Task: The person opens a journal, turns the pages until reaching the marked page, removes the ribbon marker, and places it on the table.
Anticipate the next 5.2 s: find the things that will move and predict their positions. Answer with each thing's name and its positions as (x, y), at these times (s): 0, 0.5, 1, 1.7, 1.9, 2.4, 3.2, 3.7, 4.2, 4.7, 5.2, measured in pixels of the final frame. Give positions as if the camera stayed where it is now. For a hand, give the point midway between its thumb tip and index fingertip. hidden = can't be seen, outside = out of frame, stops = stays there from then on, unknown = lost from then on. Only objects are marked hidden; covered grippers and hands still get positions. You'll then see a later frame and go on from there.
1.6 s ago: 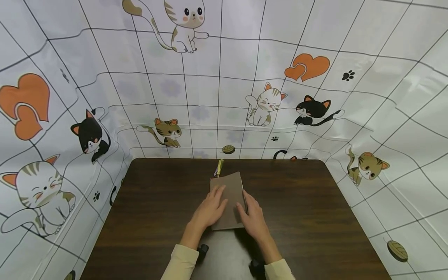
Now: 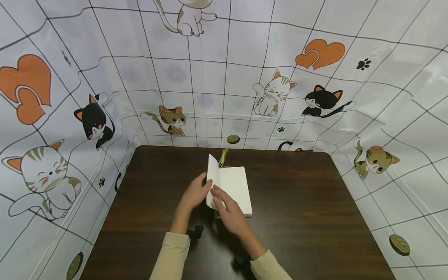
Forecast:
left hand: (209, 176) (201, 183) (197, 185) (199, 184) (199, 182) (199, 182) (196, 182) (195, 182) (194, 188) stops
right hand: (211, 192) (226, 196) (229, 206) (229, 207) (228, 208) (232, 205) (216, 197) (204, 203) (212, 204) (223, 207) (227, 208)

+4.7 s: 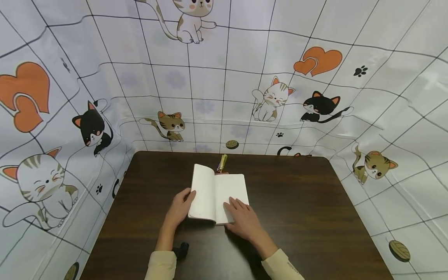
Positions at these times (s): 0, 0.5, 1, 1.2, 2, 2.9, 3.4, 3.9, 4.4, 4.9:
right hand: (223, 213) (226, 214) (229, 212) (230, 207) (214, 201) (211, 204) (222, 212) (224, 213) (227, 211) (231, 204)

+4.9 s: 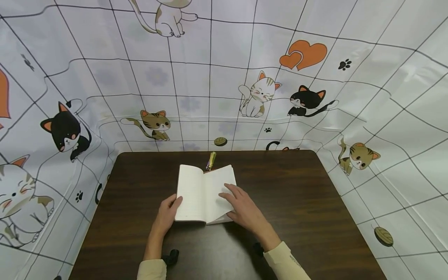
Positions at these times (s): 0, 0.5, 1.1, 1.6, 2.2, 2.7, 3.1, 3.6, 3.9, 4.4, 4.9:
right hand: (221, 203) (213, 194) (194, 211) (192, 215) (204, 211) (212, 212) (212, 212) (214, 214) (217, 210) (220, 194) (200, 201)

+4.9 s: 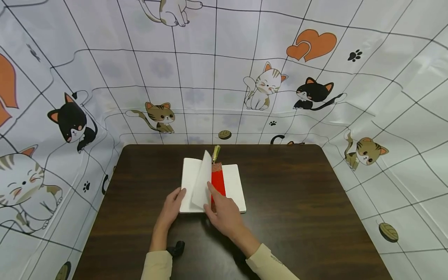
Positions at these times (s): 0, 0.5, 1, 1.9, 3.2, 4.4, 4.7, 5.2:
red ribbon bookmark with purple tassel: (218, 184) (218, 184) (218, 184) (217, 188) (236, 178) (249, 180) stops
right hand: (204, 194) (195, 203) (193, 206) (225, 187) (240, 182) (257, 183) (255, 181) (232, 182)

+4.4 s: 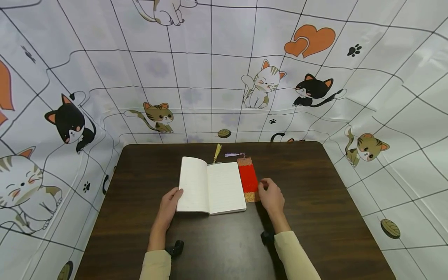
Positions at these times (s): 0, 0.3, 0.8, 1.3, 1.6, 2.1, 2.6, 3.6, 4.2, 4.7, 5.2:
right hand: (257, 182) (255, 180) (231, 182) (214, 200) (217, 205) (219, 207) (223, 210) (226, 184) (202, 200) (201, 202) (212, 208)

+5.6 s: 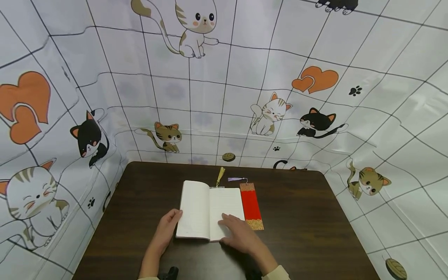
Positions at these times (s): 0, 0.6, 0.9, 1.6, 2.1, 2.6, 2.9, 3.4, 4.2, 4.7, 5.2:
right hand: (217, 231) (221, 233) (224, 236) (227, 211) (200, 223) (194, 230) (199, 225) (214, 228) (219, 233) (227, 227) (235, 206)

